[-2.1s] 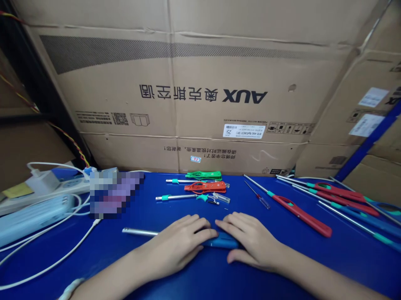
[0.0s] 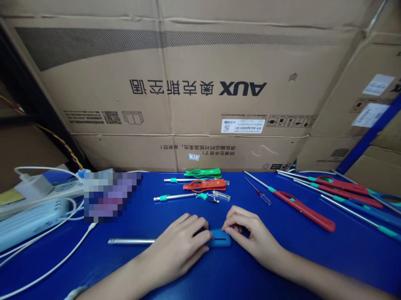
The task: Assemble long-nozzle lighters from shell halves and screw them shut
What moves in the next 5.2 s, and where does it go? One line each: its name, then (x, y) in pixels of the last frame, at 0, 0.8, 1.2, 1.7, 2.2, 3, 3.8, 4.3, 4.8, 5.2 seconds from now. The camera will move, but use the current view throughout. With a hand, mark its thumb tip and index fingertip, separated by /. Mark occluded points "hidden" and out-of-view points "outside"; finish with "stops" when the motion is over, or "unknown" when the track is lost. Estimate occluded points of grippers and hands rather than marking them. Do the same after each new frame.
blue long-nozzle lighter: (182, 240) (181, 239) (181, 239) (183, 235) (177, 232) (176, 232) (179, 239) (178, 239) (176, 241) (176, 242)
small red-handled screwdriver: (259, 193) (259, 193) (259, 193) (259, 193) (259, 193) (257, 190) (251, 214) (249, 216) (216, 208) (216, 208)
left hand: (206, 245)/(212, 243) (205, 243)/(211, 242) (206, 242)/(211, 241) (206, 239)/(209, 239) (201, 231)/(206, 231) (201, 232)/(205, 232) (208, 243)/(218, 236) stops
right hand: (226, 228)/(223, 235) (228, 227)/(225, 235) (230, 230)/(226, 236) (230, 239)/(222, 236) (231, 233)/(218, 221) (255, 193)/(254, 187) (253, 206)/(249, 210) (250, 213)/(245, 217) (216, 204)/(213, 205) (214, 208)/(212, 205)

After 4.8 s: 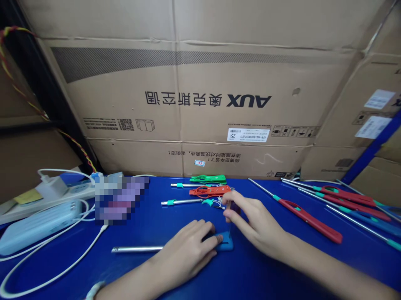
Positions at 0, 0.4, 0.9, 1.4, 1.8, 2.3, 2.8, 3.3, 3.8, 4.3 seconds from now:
small red-handled screwdriver: (228, 213) (228, 213) (230, 215) (232, 217) (231, 218) (230, 217) (230, 223) (231, 219) stops
right hand: (225, 210)/(222, 210) (223, 213)/(221, 210) (230, 209)/(220, 204) (230, 215)/(213, 207) (230, 215)/(215, 214) (231, 211)/(215, 210) (229, 215)/(219, 213) (228, 210)/(220, 202) (231, 213)/(214, 205) (230, 215)/(219, 214)

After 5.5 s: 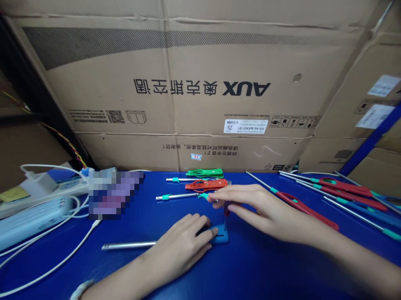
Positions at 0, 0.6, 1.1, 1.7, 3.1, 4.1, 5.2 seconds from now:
blue long-nozzle lighter: (179, 239) (179, 240) (180, 239) (181, 239) (176, 249) (176, 246) (178, 246)
small red-handled screwdriver: (226, 212) (222, 211) (229, 212) (223, 211) hidden (248, 227) (259, 188)
left hand: (211, 241)/(219, 233) (210, 243)/(219, 234) (209, 245)/(219, 235) (209, 245)/(220, 235) (213, 252)/(224, 242) (221, 246)/(220, 243) (220, 252)/(225, 236)
right hand: (227, 207)/(210, 200) (226, 205)/(210, 200) (219, 210)/(221, 209) (224, 205)/(211, 199) (235, 223)/(219, 212) (242, 216)/(223, 195) (258, 184)/(260, 186)

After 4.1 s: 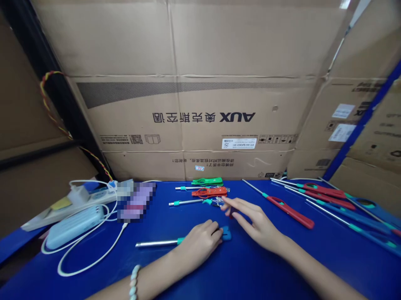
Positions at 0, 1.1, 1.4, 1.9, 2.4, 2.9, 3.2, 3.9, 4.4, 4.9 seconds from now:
blue long-nozzle lighter: (189, 239) (191, 239) (193, 239) (191, 239) (223, 214) (269, 201) (269, 202) (268, 204) (273, 213) (273, 213)
small red-handled screwdriver: (230, 212) (248, 194) (241, 199) (242, 203) stops
left hand: (222, 238)/(221, 236) (221, 242)/(224, 231) (212, 225)/(216, 219) (204, 214)/(209, 218) (219, 259)/(227, 265) (219, 259)/(226, 265) (218, 259)/(225, 264) (206, 227)/(210, 231) (190, 202)/(194, 202) (204, 198)/(205, 196)
right hand: (234, 213)/(222, 199) (249, 191)/(252, 192) (246, 199)/(244, 200) (217, 250)/(208, 230) (243, 220)/(236, 217) (265, 196)/(266, 200) (267, 202)/(270, 207) (262, 196)/(265, 196) (256, 193)/(260, 191) (219, 193)/(215, 187)

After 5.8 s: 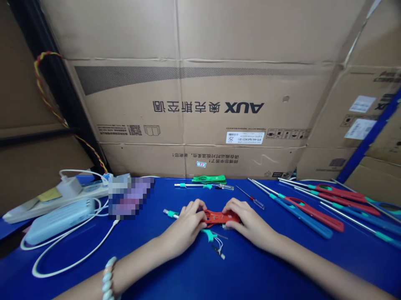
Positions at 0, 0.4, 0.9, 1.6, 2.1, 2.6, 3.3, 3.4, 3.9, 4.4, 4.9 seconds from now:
red lighter shell half: (216, 217) (216, 220) (212, 208) stops
red lighter shell half: (216, 222) (215, 228) (213, 226) (213, 226) (212, 227) (213, 225) (226, 222) stops
metal nozzle with teal trigger and wires: (195, 227) (195, 235) (196, 235) (196, 235) (192, 240) (194, 243) stops
clear lighter gas tank: (229, 227) (233, 235) (235, 236) (235, 236) (236, 237) (235, 236) (243, 221) (244, 220) (241, 210) (242, 218) (239, 224)
left hand: (204, 221)/(205, 227) (203, 225)/(205, 229) (196, 213)/(202, 210) (184, 220)/(184, 218) (168, 233)/(173, 235) (189, 222)/(189, 226) (226, 205)/(229, 210) (226, 206)/(229, 211) (229, 205)/(227, 210) (231, 218)/(224, 225) (228, 222)/(223, 232)
right hand: (226, 223)/(224, 218) (227, 225)/(222, 220) (223, 212)/(217, 205) (231, 219)/(233, 221) (233, 245)/(236, 236) (232, 241)/(235, 236) (243, 224)/(246, 219) (243, 224)/(247, 219) (239, 215)/(242, 213) (234, 217)/(234, 223) (226, 223)/(230, 231)

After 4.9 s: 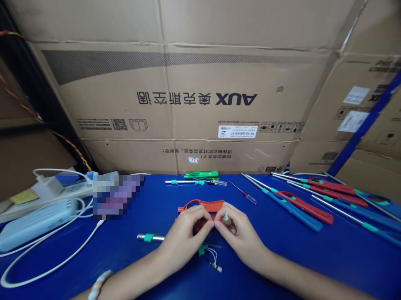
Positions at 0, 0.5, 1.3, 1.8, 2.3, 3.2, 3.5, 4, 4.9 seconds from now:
clear lighter gas tank: (229, 222) (227, 225) (219, 227) (218, 232) (218, 235) (225, 215) (225, 214) (225, 213) (219, 218)
left hand: (216, 220)/(212, 230) (213, 223)/(207, 238) (214, 224)/(205, 239) (213, 227)/(208, 241) (212, 231)/(208, 246) (211, 251)/(214, 249) (202, 259)/(206, 250) (214, 253)/(214, 252) (207, 224)/(209, 225)
right hand: (215, 221)/(218, 229) (214, 224)/(219, 231) (216, 229)/(213, 232) (215, 231)/(218, 238) (216, 233)/(218, 239) (223, 217)/(221, 215) (223, 216)/(222, 214) (223, 216)/(221, 214) (221, 219)/(215, 221)

